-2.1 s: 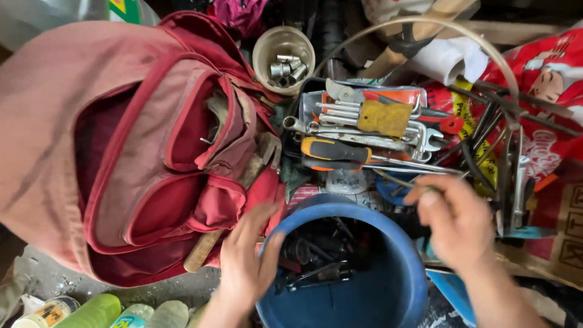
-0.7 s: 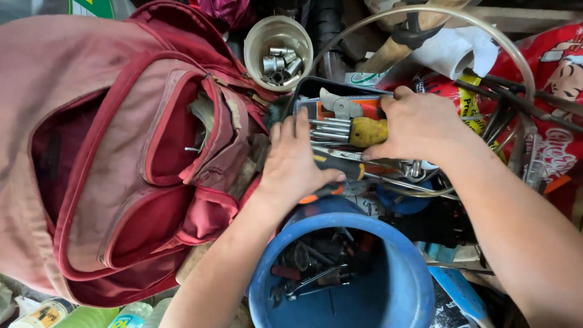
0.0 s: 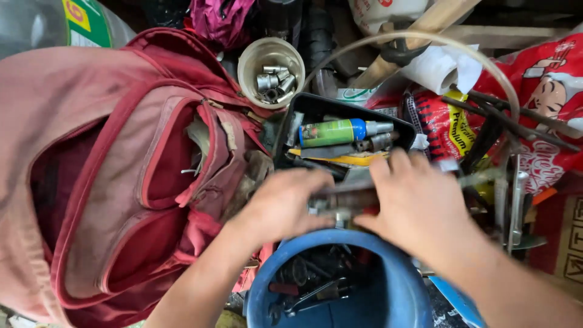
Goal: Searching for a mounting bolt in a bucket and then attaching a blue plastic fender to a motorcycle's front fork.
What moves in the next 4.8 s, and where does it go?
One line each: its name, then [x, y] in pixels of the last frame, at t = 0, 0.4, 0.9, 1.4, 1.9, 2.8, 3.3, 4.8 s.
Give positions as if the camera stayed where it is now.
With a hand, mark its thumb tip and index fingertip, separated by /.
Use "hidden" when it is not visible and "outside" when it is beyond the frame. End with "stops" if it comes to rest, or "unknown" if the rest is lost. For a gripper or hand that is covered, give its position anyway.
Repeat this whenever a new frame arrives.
clear plastic needle file set case with loose hand tools: [351, 193] [369, 191] [368, 195] [370, 200] [373, 201] [387, 207] stops
green and blue spray bottle: [339, 132] [339, 132] [344, 127] [323, 101] [326, 112] [326, 122] stops
yellow plastic pry tool: [342, 159] [342, 159] [342, 159] [342, 159] [342, 159] [342, 159] [362, 157] [346, 151]
left hand: [331, 220]/[330, 187] [329, 192]/[319, 203] [318, 143]/[320, 123] [296, 119]/[297, 89] [343, 143]/[346, 126] [355, 196]/[347, 189] [350, 177]/[348, 170] [301, 204]/[304, 195]
right hand: [357, 223]/[381, 176] [395, 239]/[385, 212] [395, 233]/[387, 230] [395, 246]/[386, 235] [396, 243]/[389, 235] [429, 167]/[415, 147] [417, 184]/[378, 171] [462, 209]/[435, 203]

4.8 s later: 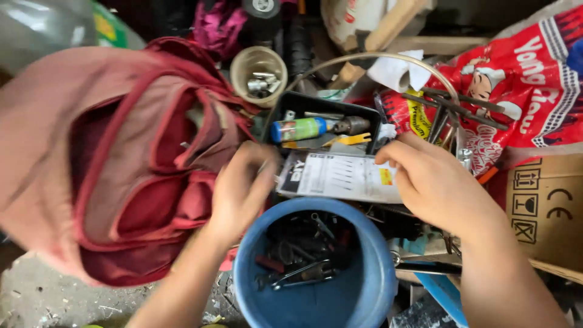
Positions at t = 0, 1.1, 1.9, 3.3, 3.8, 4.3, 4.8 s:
metal socket wrench handle: hidden [419, 320] hidden outside outside outside outside
left hand: [272, 168]/[275, 164] outside outside outside outside outside outside
right hand: [400, 168]/[382, 168] [419, 304]/[405, 282] [316, 267]/[306, 237] outside outside outside outside

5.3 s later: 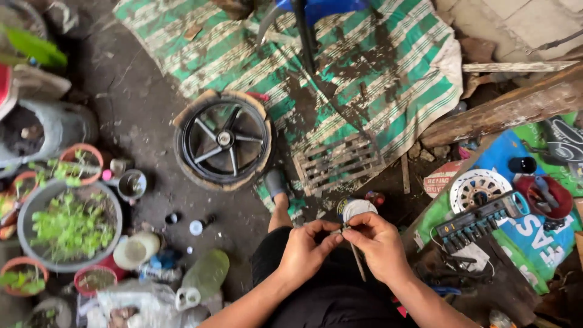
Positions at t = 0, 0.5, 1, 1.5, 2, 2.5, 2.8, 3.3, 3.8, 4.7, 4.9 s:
metal socket wrench handle: [355, 253] [342, 122] [358, 15] outside outside hidden hidden hidden outside outside hidden
small silver socket: [339, 232] [335, 114] [351, 6] outside outside outside outside outside stops
left hand: [341, 235]/[338, 229] [336, 109]/[334, 106] outside outside outside [304, 9]/[299, 10] outside outside outside stops
right hand: [346, 231]/[349, 225] [346, 122]/[344, 115] [369, 14]/[357, 11] outside outside outside outside outside outside outside outside

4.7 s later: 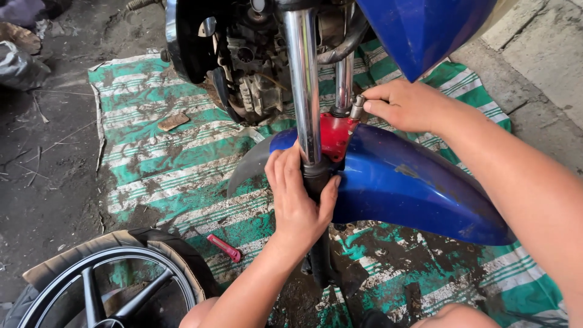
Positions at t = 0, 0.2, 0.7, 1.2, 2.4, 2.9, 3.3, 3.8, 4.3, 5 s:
metal socket wrench handle: [363, 99] hidden hidden hidden hidden [385, 127] hidden hidden hidden hidden
left hand: [340, 177]/[302, 142] [339, 178]/[300, 145] [336, 176]/[297, 147] [334, 180]/[297, 149] [337, 183]/[303, 150] [336, 184]/[303, 153] [339, 185]/[305, 152] [359, 214]/[303, 151] [342, 216]/[302, 154] [343, 215]/[305, 152]
right hand: [370, 102]/[359, 97] [361, 99]/[359, 111] [355, 96]/[367, 116] [358, 102]/[371, 121] [373, 106]/[375, 116] [389, 119]/[390, 129] [354, 110]/[363, 95] [349, 106]/[367, 109] [354, 105]/[376, 114] [358, 103]/[369, 106]

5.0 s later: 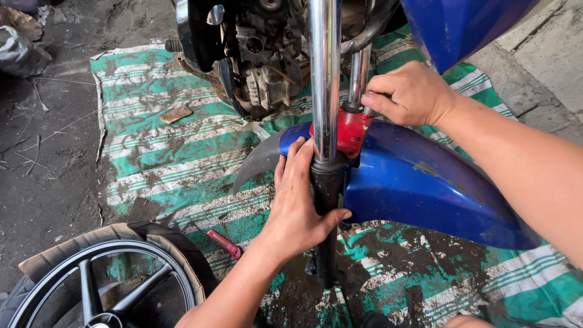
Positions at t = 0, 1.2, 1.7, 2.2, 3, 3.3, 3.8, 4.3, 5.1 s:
metal socket wrench handle: hidden [388, 81] hidden hidden hidden [377, 104] [375, 104] [373, 105] [376, 120]
small silver socket: [368, 110] [385, 94] hidden hidden hidden [372, 112] [370, 107] [368, 111] hidden
right hand: [366, 97]/[377, 102] [379, 76]/[386, 80] [360, 92]/[386, 113] [368, 100]/[370, 104] [361, 95]/[382, 105] [363, 93]/[393, 104] [365, 90]/[390, 105] [362, 94]/[389, 109] [382, 105]/[382, 121]

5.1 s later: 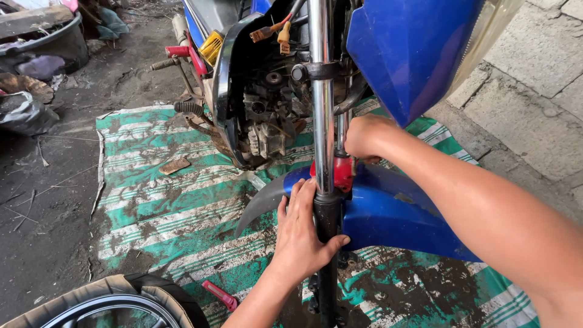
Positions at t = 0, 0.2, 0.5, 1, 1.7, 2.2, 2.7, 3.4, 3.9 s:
metal socket wrench handle: [361, 161] [362, 164] [363, 166] [357, 143] [361, 146] [357, 149] [354, 152] [359, 142] [359, 137]
right hand: [364, 149]/[366, 161] [343, 152]/[367, 163] [354, 159]/[368, 154] [376, 141]/[346, 148] [360, 139]/[355, 133] [353, 143]/[367, 155] [352, 149]/[355, 151] [353, 140]/[360, 148] [354, 136]/[373, 147]

